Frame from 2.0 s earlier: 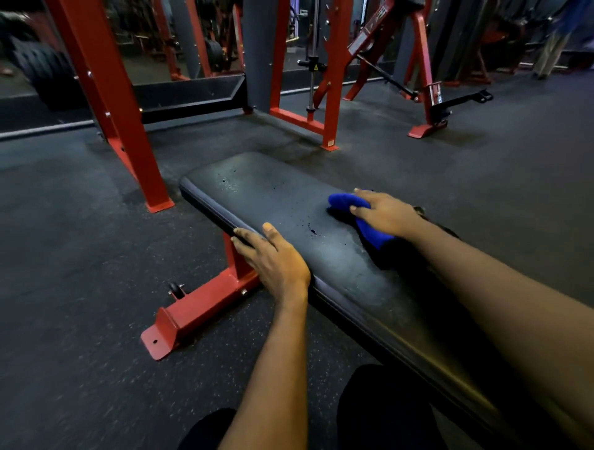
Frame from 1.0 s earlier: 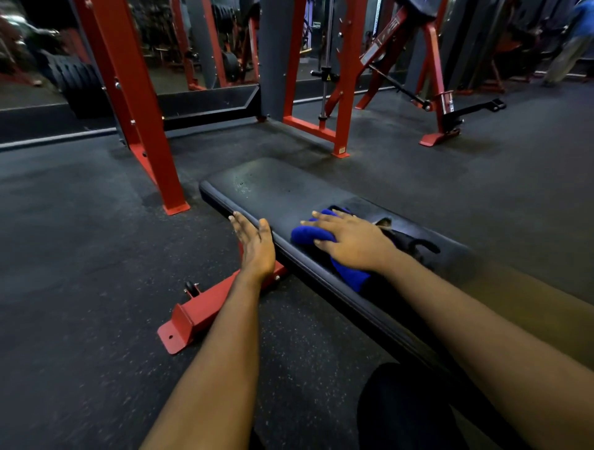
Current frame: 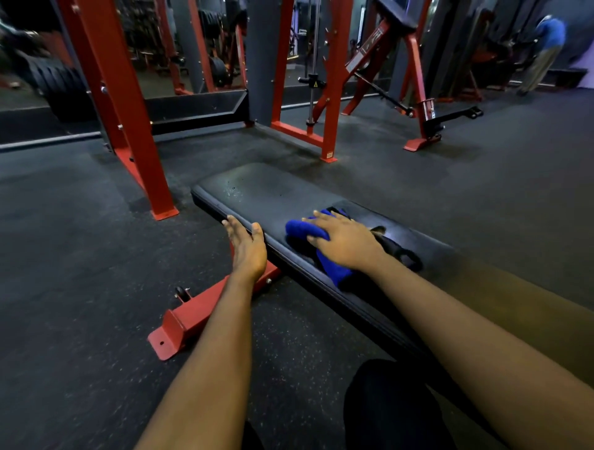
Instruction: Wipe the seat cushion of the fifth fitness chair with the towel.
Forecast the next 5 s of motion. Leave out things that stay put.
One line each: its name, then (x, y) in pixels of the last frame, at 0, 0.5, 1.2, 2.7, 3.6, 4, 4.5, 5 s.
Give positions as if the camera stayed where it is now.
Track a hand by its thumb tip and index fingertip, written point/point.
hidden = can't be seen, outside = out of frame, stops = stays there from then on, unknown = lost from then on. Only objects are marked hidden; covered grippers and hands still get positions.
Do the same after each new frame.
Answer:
blue towel with black trim: (330, 247) (343, 226) (326, 205) (305, 197) (283, 210) (258, 215) (254, 217) (270, 210)
left hand: (256, 223)/(231, 215) (256, 223)/(229, 215) (255, 223)/(227, 213) (224, 193)/(203, 197) (197, 194)/(198, 197) (189, 198)/(200, 199) (190, 196)/(201, 199) (198, 196)/(200, 199)
right hand: (309, 237)/(304, 218) (325, 214)/(325, 198) (312, 194)/(312, 180) (289, 189)/(288, 176) (262, 206)/(254, 188) (235, 211)/(226, 195) (232, 211)/(223, 195) (251, 204)/(244, 188)

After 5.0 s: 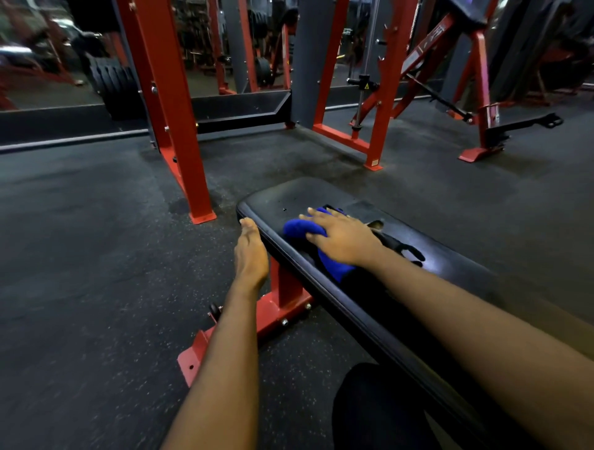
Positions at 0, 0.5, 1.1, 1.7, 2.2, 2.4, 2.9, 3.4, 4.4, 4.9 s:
blue towel with black trim: (329, 243) (350, 226) (359, 223) (330, 199) (318, 193) (300, 188) (301, 194) (311, 212) (304, 207) (279, 231)
left hand: (247, 221)/(247, 221) (266, 223)/(245, 219) (252, 192)/(234, 195) (250, 193)/(237, 192) (250, 194)/(236, 193) (246, 197)/(234, 196) (246, 198)/(234, 198) (246, 198)/(235, 199) (224, 191)/(228, 197) (192, 207)/(206, 208)
right hand: (307, 235)/(300, 213) (332, 220)/(327, 200) (341, 215)/(337, 196) (316, 187)/(313, 175) (303, 184)/(300, 175) (286, 180)/(285, 178) (286, 190)/(279, 180) (295, 205)/(286, 188) (287, 202)/(284, 189) (257, 230)/(242, 218)

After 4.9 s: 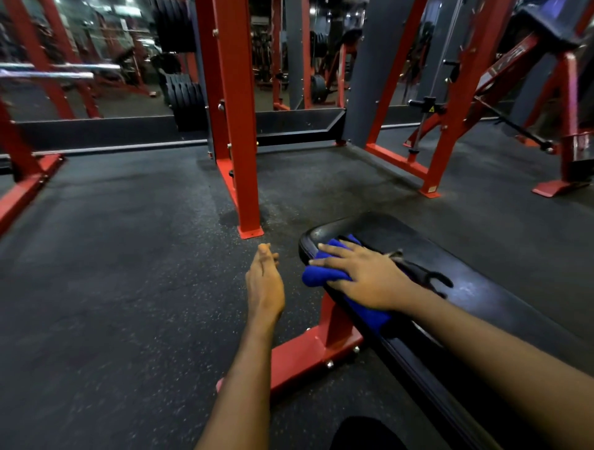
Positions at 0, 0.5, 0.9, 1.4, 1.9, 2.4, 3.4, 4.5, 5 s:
blue towel with black trim: (353, 282) (375, 307) (341, 247) (380, 238) (366, 235) (379, 292) (484, 362) (395, 242) (368, 244)
left hand: (261, 244)/(271, 243) (284, 237)/(292, 240) (284, 235)/(291, 239) (317, 245)/(299, 239) (313, 247)/(298, 242) (296, 262)/(308, 257) (432, 274)/(416, 280) (323, 263)/(304, 244) (311, 264)/(301, 243)
right hand: (329, 279)/(310, 259) (349, 301)/(328, 275) (324, 240)/(317, 221) (361, 232)/(359, 214) (348, 228)/(347, 213) (355, 286)/(340, 260) (500, 292)/(512, 276) (373, 236)/(372, 217) (348, 237)/(345, 217)

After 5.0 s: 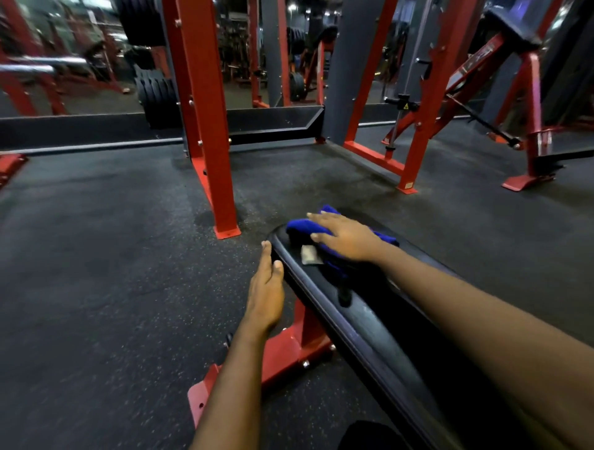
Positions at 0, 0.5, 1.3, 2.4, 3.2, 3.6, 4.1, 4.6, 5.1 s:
blue towel with black trim: (336, 241) (336, 283) (413, 256) (361, 218) (323, 219) (311, 224) (291, 249) (321, 287) (353, 320)
left hand: (276, 263)/(268, 241) (250, 265)/(248, 247) (297, 235)/(268, 238) (295, 237)/(269, 233) (289, 240)/(265, 236) (268, 247)/(257, 238) (216, 258)/(216, 250) (213, 262)/(221, 258) (248, 257)/(258, 276)
right hand: (315, 234)/(314, 214) (306, 286)/(290, 257) (403, 240)/(405, 233) (345, 209)/(345, 206) (306, 208)/(316, 209) (286, 214)/(297, 213) (264, 261)/(255, 245) (288, 309)/(280, 291) (319, 334)/(297, 309)

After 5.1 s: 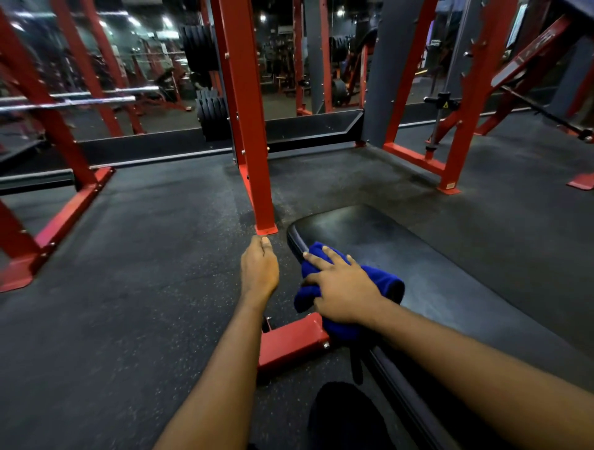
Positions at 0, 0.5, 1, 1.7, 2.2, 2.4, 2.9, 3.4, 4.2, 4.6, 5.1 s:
blue towel with black trim: (345, 291) (326, 277) (338, 299) (359, 343) (396, 416) outside outside outside hidden hidden hidden
left hand: (263, 238)/(270, 253) (279, 231)/(284, 224) (293, 231)/(298, 220) (326, 256)/(339, 240) (369, 290)/(388, 278) (407, 321)/(425, 308) (407, 328)/(422, 311) outside/(562, 431) outside unknown
right hand: (315, 300)/(302, 281) (296, 282)/(290, 261) (311, 303)/(306, 270) (333, 311)/(361, 301) (385, 363)/(420, 366) outside outside unknown

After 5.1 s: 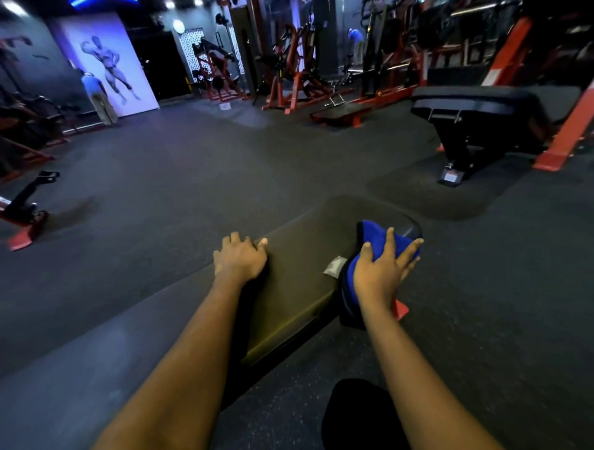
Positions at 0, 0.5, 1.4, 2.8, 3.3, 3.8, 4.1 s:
blue towel with black trim: (376, 267) (398, 244) (387, 219) (334, 201) (314, 213) (271, 235) (265, 240)
left hand: (264, 240)/(249, 242) (259, 234)/(244, 237) (281, 214)/(267, 229) (262, 226)/(254, 242) (238, 238)/(232, 253) (211, 251)/(206, 263) (190, 262)/(184, 273)
right hand: (366, 245)/(391, 231) (403, 211)/(416, 211) (370, 196)/(381, 202) (303, 201)/(313, 202) (278, 215)/(293, 211) (236, 238)/(253, 234) (227, 242)/(245, 239)

